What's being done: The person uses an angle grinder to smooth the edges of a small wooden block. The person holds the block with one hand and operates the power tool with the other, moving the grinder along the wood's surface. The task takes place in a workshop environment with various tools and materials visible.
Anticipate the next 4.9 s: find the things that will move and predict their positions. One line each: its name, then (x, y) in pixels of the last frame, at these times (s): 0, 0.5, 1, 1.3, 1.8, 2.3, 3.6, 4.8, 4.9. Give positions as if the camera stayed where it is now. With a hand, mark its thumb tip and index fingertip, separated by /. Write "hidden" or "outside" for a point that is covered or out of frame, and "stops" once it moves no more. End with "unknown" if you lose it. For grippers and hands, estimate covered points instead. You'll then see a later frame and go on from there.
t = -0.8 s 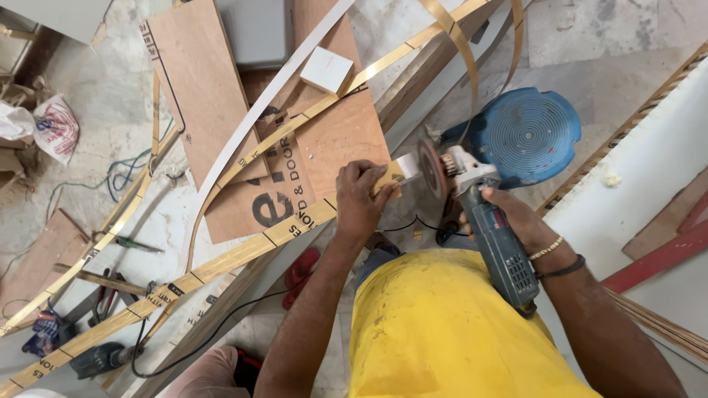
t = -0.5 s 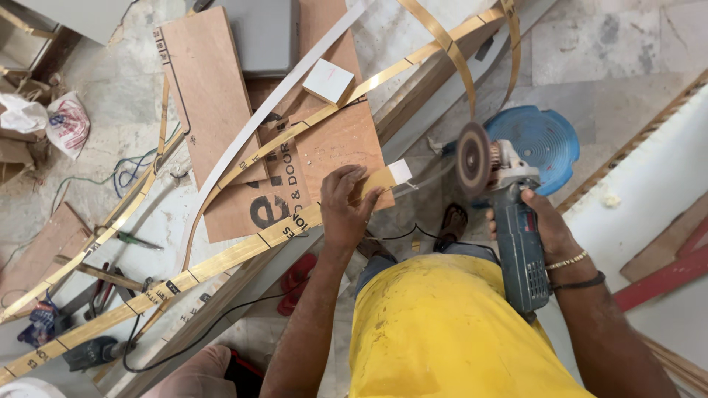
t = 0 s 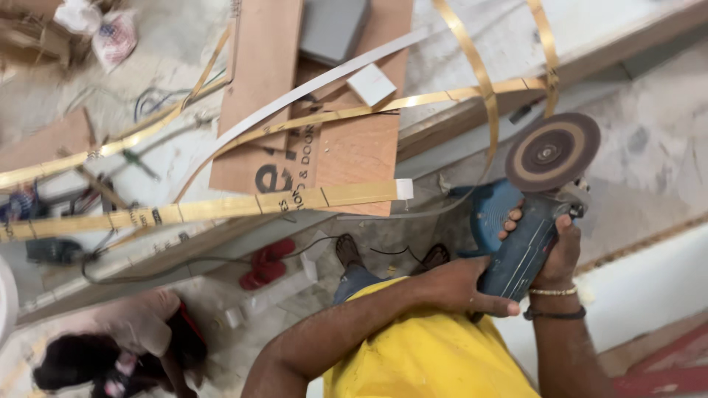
blue angle grinder: (534, 218) (388, 216) (48, 239) (99, 144) (175, 145) (196, 163) (186, 171) (167, 143) (167, 143)
long gold edge strip with white tip: (188, 211) (188, 211) (188, 211) (237, 189) (212, 220) (226, 228) (215, 223) (206, 221) (204, 222)
left hand: (509, 314)/(487, 287) (453, 259)/(441, 230) (172, 254)/(138, 246) (167, 188)/(154, 176) (200, 186)/(192, 173) (211, 197)/(202, 190) (196, 209)/(182, 203) (380, 219)/(380, 221) (379, 219)/(380, 224)
right hand: (569, 216)/(524, 205) (427, 208)/(400, 195) (313, 209)/(308, 202) (331, 191)/(336, 177) (299, 200)/(303, 191) (279, 209)/(286, 198) (405, 211)/(419, 203) (389, 227)/(395, 229) (387, 229)/(394, 234)

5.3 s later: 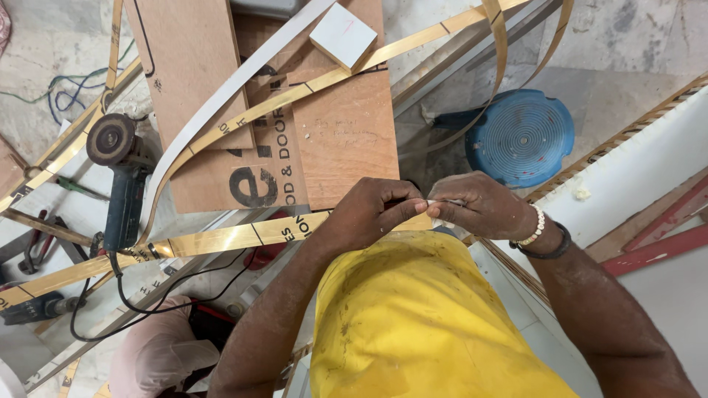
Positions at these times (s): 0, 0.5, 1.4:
right hand: (430, 214)/(437, 213) (431, 227)/(447, 221) (439, 187)/(452, 191)

